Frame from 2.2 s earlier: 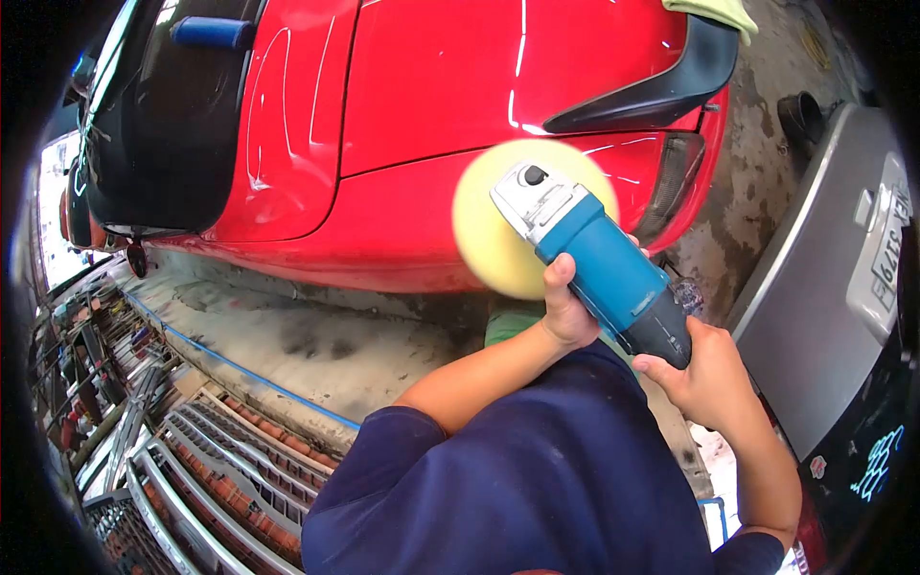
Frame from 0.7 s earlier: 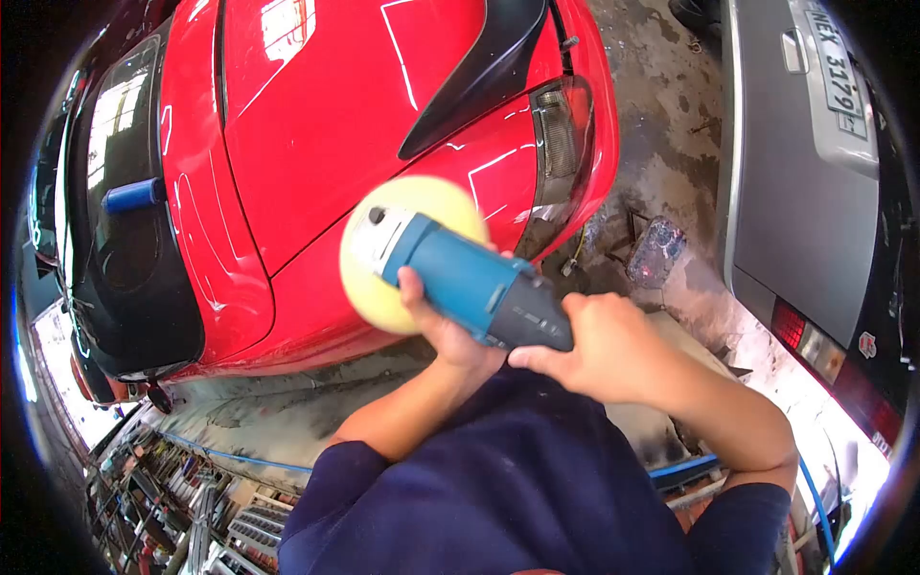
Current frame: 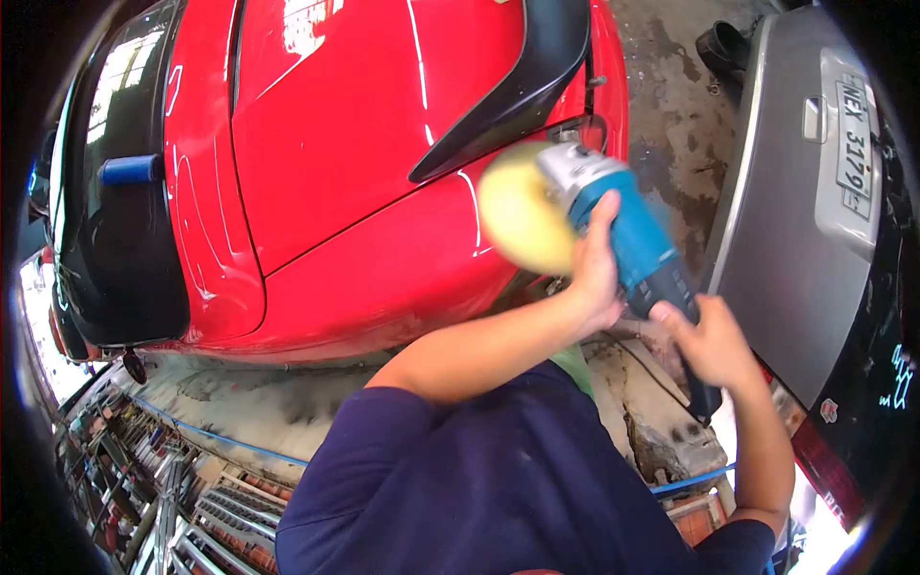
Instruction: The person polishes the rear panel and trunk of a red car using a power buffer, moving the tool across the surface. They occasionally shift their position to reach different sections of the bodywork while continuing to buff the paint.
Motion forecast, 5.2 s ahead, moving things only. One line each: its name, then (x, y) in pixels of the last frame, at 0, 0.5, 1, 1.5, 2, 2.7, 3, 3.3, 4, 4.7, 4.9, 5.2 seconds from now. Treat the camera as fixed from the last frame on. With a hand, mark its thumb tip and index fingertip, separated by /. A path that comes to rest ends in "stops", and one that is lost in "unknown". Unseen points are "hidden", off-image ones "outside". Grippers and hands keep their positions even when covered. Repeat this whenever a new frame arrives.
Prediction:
teal power buffer with yellow pad: (604, 227) (613, 212) (614, 218) (570, 289) (361, 391) (424, 302) (477, 275) (324, 343) (306, 390) (552, 312) (565, 306) (455, 330)
left hand: (601, 193)/(634, 213) (613, 177)/(641, 193) (619, 186)/(643, 205) (588, 299)/(605, 289) (345, 423)/(395, 366) (403, 288)/(478, 266) (478, 269)/(505, 251) (315, 349)/(357, 321) (288, 408)/(330, 370) (568, 324)/(578, 295) (591, 310)/(582, 284) (462, 331)/(476, 304)
right hand: (652, 311)/(671, 322) (661, 292)/(683, 317) (665, 300)/(683, 329) (617, 402)/(635, 402) (420, 479)/(469, 452) (487, 401)/(540, 402) (534, 385)/(567, 391) (381, 439)/(425, 418) (367, 469)/(421, 442) (591, 416)/(615, 410) (590, 406)/(598, 416) (491, 429)/(522, 419)

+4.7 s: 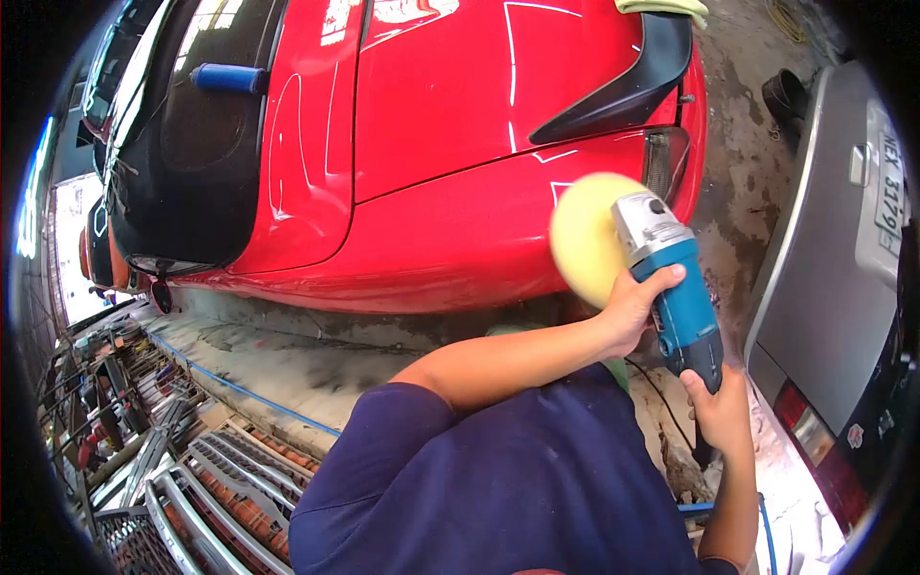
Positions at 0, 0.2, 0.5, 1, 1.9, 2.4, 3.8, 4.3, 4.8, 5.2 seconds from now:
teal power buffer with yellow pad: (655, 266) (665, 264) (575, 261) (394, 317) (638, 306) (406, 349) (682, 253) (455, 295) (347, 227) (291, 238)
left hand: (679, 266)/(676, 257) (693, 263)/(678, 250) (592, 254)/(594, 244) (354, 311)/(408, 288) (667, 317)/(655, 292) (382, 343)/(426, 327) (709, 238)/(698, 234) (461, 306)/(472, 281) (342, 222)/(356, 205) (277, 240)/(302, 222)
right hand: (680, 374)/(694, 378) (677, 366)/(677, 384) (591, 370)/(612, 373) (435, 398)/(495, 376) (619, 398)/(615, 408) (432, 426)/(479, 413) (698, 339)/(702, 363) (493, 401)/(512, 398) (391, 308)/(420, 307) (338, 310)/(374, 300)

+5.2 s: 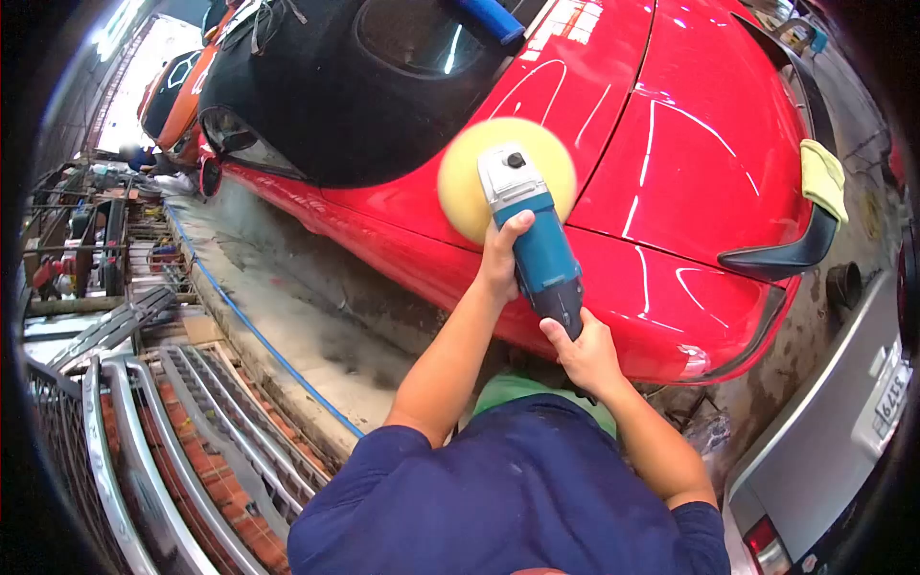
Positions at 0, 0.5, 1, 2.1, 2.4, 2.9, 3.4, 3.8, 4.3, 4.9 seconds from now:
teal power buffer with yellow pad: (523, 218) (481, 236) (451, 212) (414, 224) (429, 194) (432, 209) (455, 217) (519, 239) (483, 256) (494, 263)
left hand: (529, 214)/(544, 211) (467, 222)/(511, 232) (436, 193)/(484, 208) (399, 202)/(435, 204) (418, 175)/(453, 179) (421, 191)/(451, 191) (444, 201)/(473, 201) (524, 233)/(540, 223) (485, 248)/(510, 245) (501, 263)/(510, 247)
right hand: (540, 324)/(560, 329) (485, 359)/(528, 367) (441, 331)/(486, 343) (423, 329)/(467, 332) (434, 292)/(477, 310) (448, 312)/(488, 321) (470, 330)/(504, 346) (547, 350)/(529, 374) (520, 350)/(541, 369) (475, 374)/(496, 386)

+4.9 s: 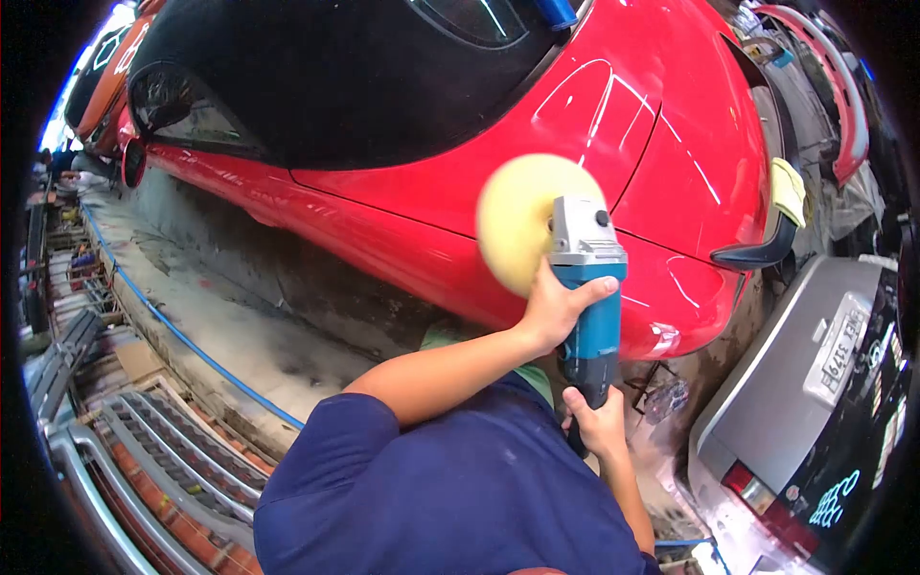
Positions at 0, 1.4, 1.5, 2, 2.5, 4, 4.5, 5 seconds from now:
teal power buffer with yellow pad: (578, 273) (645, 290) (625, 304) (476, 306) (490, 306) (584, 314) (643, 259) (628, 301)
left hand: (612, 281)/(590, 256) (677, 291)/(666, 287) (655, 310)/(646, 307) (493, 312)/(502, 309) (506, 308)/(518, 313) (620, 324)/(611, 305) (681, 260)/(666, 249) (663, 305)/(653, 293)
right hand: (563, 390)/(571, 395) (645, 404)/(659, 409) (624, 425)/(637, 429) (484, 435)/(512, 424) (495, 439)/(528, 432) (567, 432)/(578, 436) (621, 359)/(625, 373) (604, 408)/(609, 419)

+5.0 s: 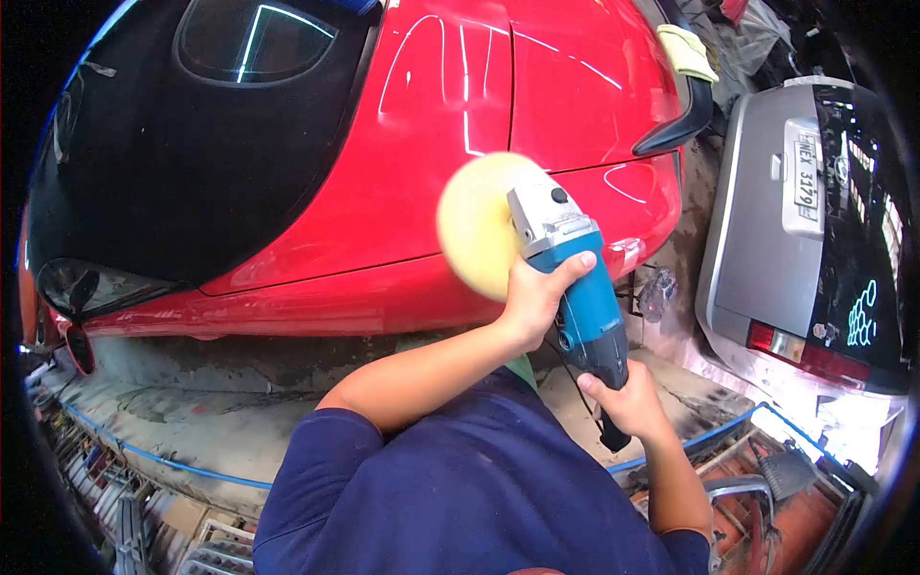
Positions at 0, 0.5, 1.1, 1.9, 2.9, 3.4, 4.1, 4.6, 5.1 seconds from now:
teal power buffer with yellow pad: (553, 262) (481, 316) (473, 265) (407, 290) (335, 355) (498, 310) (357, 350) (454, 256) (458, 255)
left hand: (590, 255)/(577, 241) (503, 320)/(507, 303) (503, 271)/(496, 245) (408, 300)/(423, 270) (328, 366)/(354, 343) (517, 320)/(530, 301) (356, 360)/(382, 343) (469, 258)/(479, 240) (477, 254)/(485, 233)
right hand: (579, 378)/(591, 380) (530, 436)/(553, 425) (519, 385)/(535, 380) (477, 409)/(501, 389) (411, 459)/(450, 429) (528, 442)/(548, 441) (434, 460)/(469, 432) (503, 383)/(526, 374) (502, 379)/(524, 377)

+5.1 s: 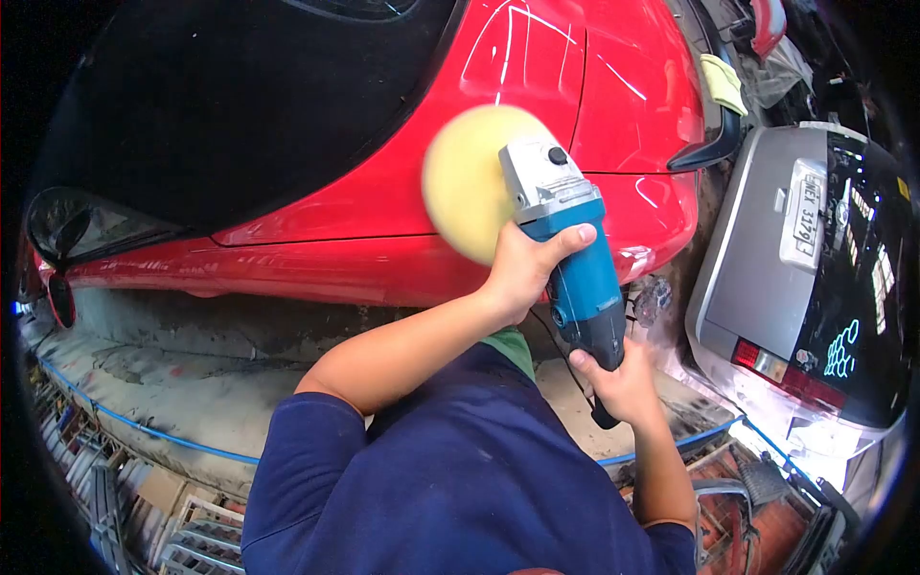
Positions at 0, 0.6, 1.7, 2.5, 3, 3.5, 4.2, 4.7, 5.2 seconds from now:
teal power buffer with yellow pad: (549, 230) (536, 283) (561, 272) (593, 240) (629, 206) (525, 212) (410, 294) (362, 321) (604, 275)
left hand: (593, 230)/(577, 213) (576, 293)/(566, 276) (602, 279)/(588, 263) (635, 243)/(620, 231) (669, 203)/(655, 203) (557, 211)/(552, 199) (419, 307)/(426, 274) (343, 318)/(377, 295) (632, 269)/(625, 263)
right hand: (571, 355)/(583, 356) (565, 410)/(582, 403) (582, 394)/(595, 394) (618, 358)/(629, 358) (649, 312)/(658, 320) (576, 344)/(595, 328) (495, 410)/(518, 381) (452, 417)/(489, 387) (657, 379)/(664, 372)

